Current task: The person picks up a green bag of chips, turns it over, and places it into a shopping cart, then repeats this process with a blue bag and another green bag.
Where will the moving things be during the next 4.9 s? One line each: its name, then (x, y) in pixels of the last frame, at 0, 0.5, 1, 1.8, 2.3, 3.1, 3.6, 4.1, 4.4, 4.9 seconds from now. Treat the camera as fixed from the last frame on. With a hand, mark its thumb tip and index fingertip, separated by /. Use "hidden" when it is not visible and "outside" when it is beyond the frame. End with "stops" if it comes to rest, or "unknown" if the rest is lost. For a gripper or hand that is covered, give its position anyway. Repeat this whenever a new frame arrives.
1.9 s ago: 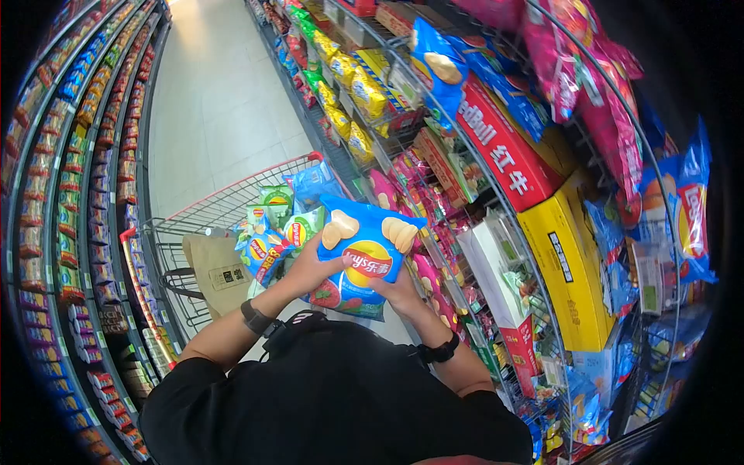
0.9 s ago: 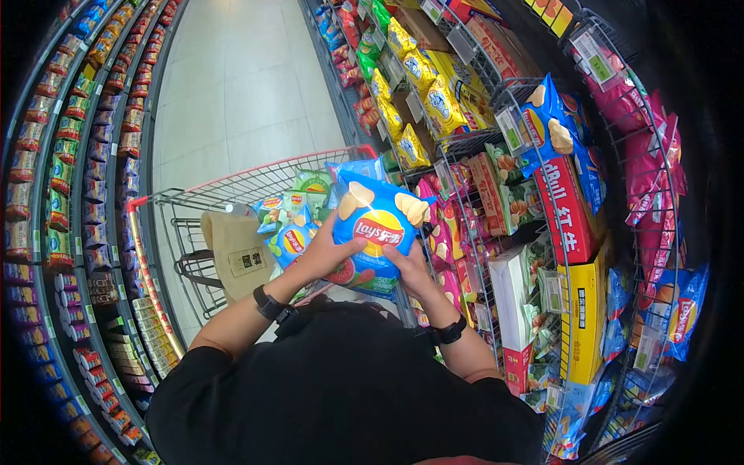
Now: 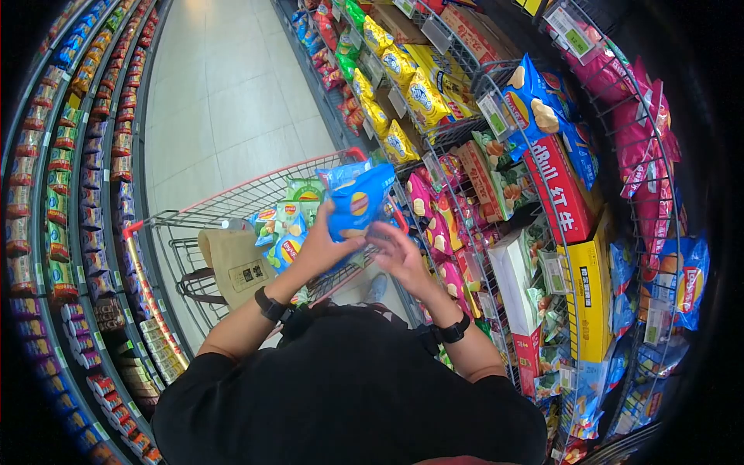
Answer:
blue Lay's chip bag: (358, 203) (369, 238) (370, 241) (362, 231) (358, 228) (342, 243) (299, 229) hidden hidden hidden
left hand: (359, 240)/(335, 200) (358, 258)/(351, 220) (361, 267)/(352, 217) (345, 245)/(337, 228) (339, 244)/(328, 230) (325, 246)/(322, 236) (299, 242)/(279, 222) (434, 141)/(426, 96) (537, 130)/(544, 91) (541, 114)/(544, 108)
right hand: (379, 258)/(381, 224) (390, 238)/(393, 219) (392, 243)/(395, 224) (382, 243)/(373, 233) (374, 246)/(368, 234) (357, 257)/(364, 240) (382, 253)/(387, 229) (564, 190)/(594, 162) (539, 171)/(568, 145) (530, 173)/(566, 148)

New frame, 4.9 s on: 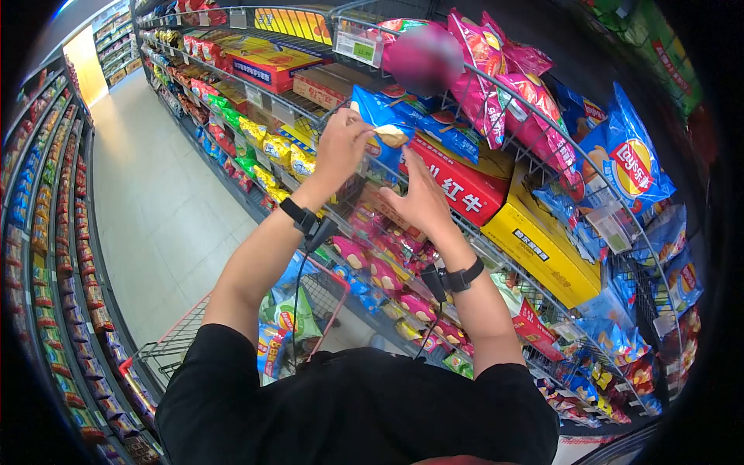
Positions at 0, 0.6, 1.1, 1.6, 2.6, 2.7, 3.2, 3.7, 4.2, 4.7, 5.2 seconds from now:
blue Lay's chip bag: (382, 124) (368, 214) (354, 316) (429, 349) (485, 357) (482, 359) (487, 345) (492, 372) (488, 373) (464, 361) (457, 340)
left hand: (369, 135)/(369, 128) (334, 231)/(279, 180) (342, 331)/(331, 296) (424, 362)/(413, 329) (483, 364)/(473, 341) (480, 366)/(471, 343) (481, 376)/(480, 350) (486, 386)/(480, 357) (483, 389)/(479, 361) (460, 357)/(454, 351) (310, 325)/(297, 307)
right hand: (387, 190)/(411, 146) (372, 244)/(387, 209) (360, 323)/(365, 293) (447, 351)/(449, 331) (496, 374)/(490, 357) (494, 375)/(487, 358) (487, 372)/(493, 344) (510, 372)/(511, 348) (506, 371)/(503, 354) (484, 371)/(469, 358) (471, 350)/(463, 338)

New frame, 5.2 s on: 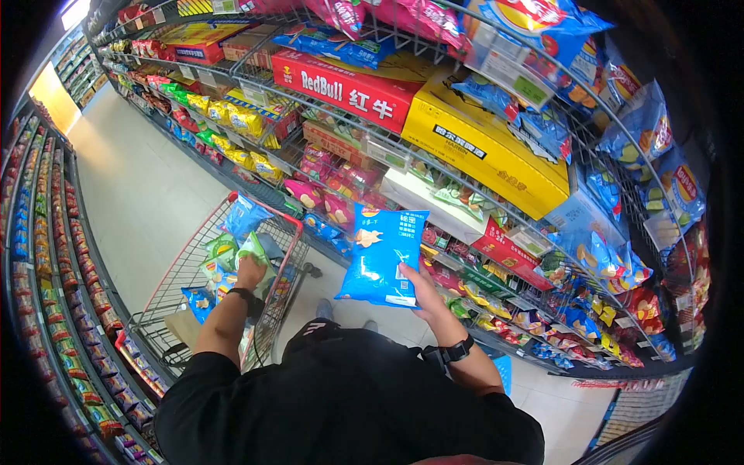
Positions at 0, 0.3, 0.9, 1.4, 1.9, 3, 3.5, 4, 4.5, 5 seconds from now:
blue Lay's chip bag: (385, 256) (374, 244) (365, 236) (314, 239) (293, 231) (288, 246) stops
light blue lime Lay's chip bag: (591, 252) (591, 252) (591, 252) (591, 252) (591, 252) (586, 250) (597, 255) (509, 284) (388, 293) (348, 278)
wire shopping cart with red trim: (217, 282) (217, 282) (224, 285) (227, 296) stops
light green Lay's chip bag: (252, 255) (248, 251) (264, 286) stops
left hand: (265, 267)/(252, 251) (278, 261)/(272, 246) (297, 269)/(293, 250) (293, 229)/(305, 232) (282, 243)/(279, 223) (553, 235)/(558, 210) (549, 257)/(567, 222) (489, 319)/(503, 261) (368, 308)/(373, 275) (327, 282)/(324, 258)
right hand: (401, 265)/(398, 256) (386, 250)/(385, 244) (369, 239)/(375, 235) (311, 247)/(326, 234) (375, 255)/(379, 244) (606, 257)/(619, 243) (625, 288)/(628, 290) (515, 315)/(524, 313) (401, 293)/(410, 275) (349, 287)/(355, 268)

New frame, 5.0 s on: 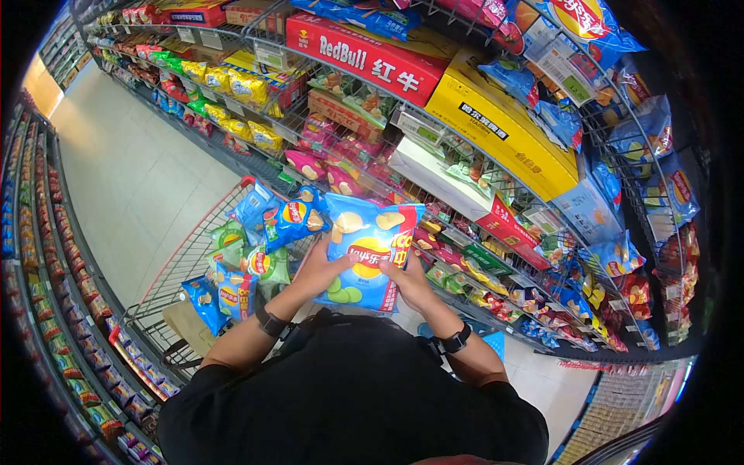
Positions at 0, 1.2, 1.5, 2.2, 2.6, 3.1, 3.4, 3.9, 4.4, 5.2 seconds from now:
light blue lime Lay's chip bag: (367, 253) (404, 236) (377, 234) (388, 257) (381, 242) (383, 240) (398, 231) (376, 246) (307, 226) (246, 246)
left hand: (355, 258)/(348, 232) (380, 258)/(379, 228) (372, 252)/(363, 221) (371, 276)/(374, 243) (368, 245)/(367, 226) (370, 245)/(364, 230) (370, 250)/(361, 219) (366, 254)/(362, 231) (306, 227)/(297, 213) (237, 252)/(226, 245)
right hand: (381, 264)/(382, 243) (408, 254)/(416, 232) (404, 263)/(417, 231) (408, 268)/(414, 241) (398, 270)/(399, 244) (403, 254)/(396, 247) (396, 258)/(409, 236) (391, 256)/(399, 233) (397, 259)/(401, 243) (386, 265)/(383, 257)

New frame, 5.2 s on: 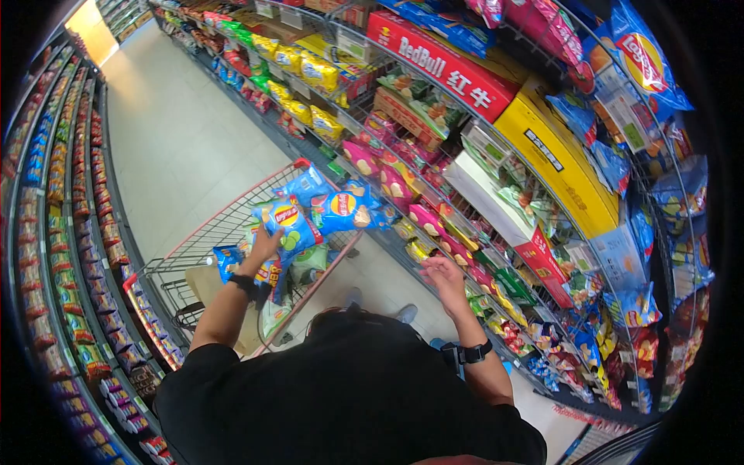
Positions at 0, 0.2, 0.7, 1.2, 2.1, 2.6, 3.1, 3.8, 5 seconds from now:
light blue lime Lay's chip bag: (637, 307) (637, 307) (637, 307) (637, 307) (637, 307) (637, 307) (640, 312) (619, 372) (467, 329)
left hand: (280, 229)/(269, 220) (301, 292)/(302, 287) (303, 326)/(304, 326) (331, 307)/(332, 307) (441, 284)/(439, 284) (629, 317)/(643, 288) (643, 313)/(647, 295) (646, 350)/(641, 341) (472, 342)/(466, 309)
right hand: (429, 270)/(427, 262) (419, 269)/(417, 262) (436, 280)/(434, 275) (464, 326)/(461, 322) (489, 381)/(485, 376) (512, 388)/(513, 380) (506, 399)/(506, 392) (522, 379)/(525, 370) (485, 342)/(481, 319)

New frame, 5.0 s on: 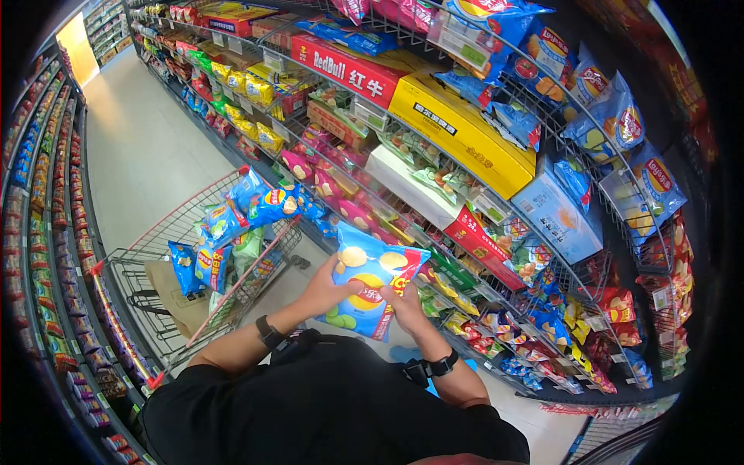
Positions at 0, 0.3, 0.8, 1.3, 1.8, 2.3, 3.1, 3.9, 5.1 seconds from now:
light blue lime Lay's chip bag: (369, 282) (337, 272) (300, 249) (282, 221) (284, 221) (292, 201) (295, 211) (175, 237) (179, 243)
left hand: (362, 285)/(357, 255) (325, 260)/(324, 244) (276, 244)/(285, 233) (258, 243)/(252, 214) (267, 223)/(265, 202) (271, 183)/(282, 185) (293, 221)/(276, 218) (164, 236)/(178, 233) (224, 302)/(226, 298)
right hand: (381, 288)/(381, 272) (345, 272)/(348, 256) (306, 244)/(305, 240) (274, 234)/(286, 218) (286, 211)/(293, 195) (309, 193)/(302, 197) (302, 208)/(297, 197) (267, 209)/(264, 209) (282, 239)/(282, 238)

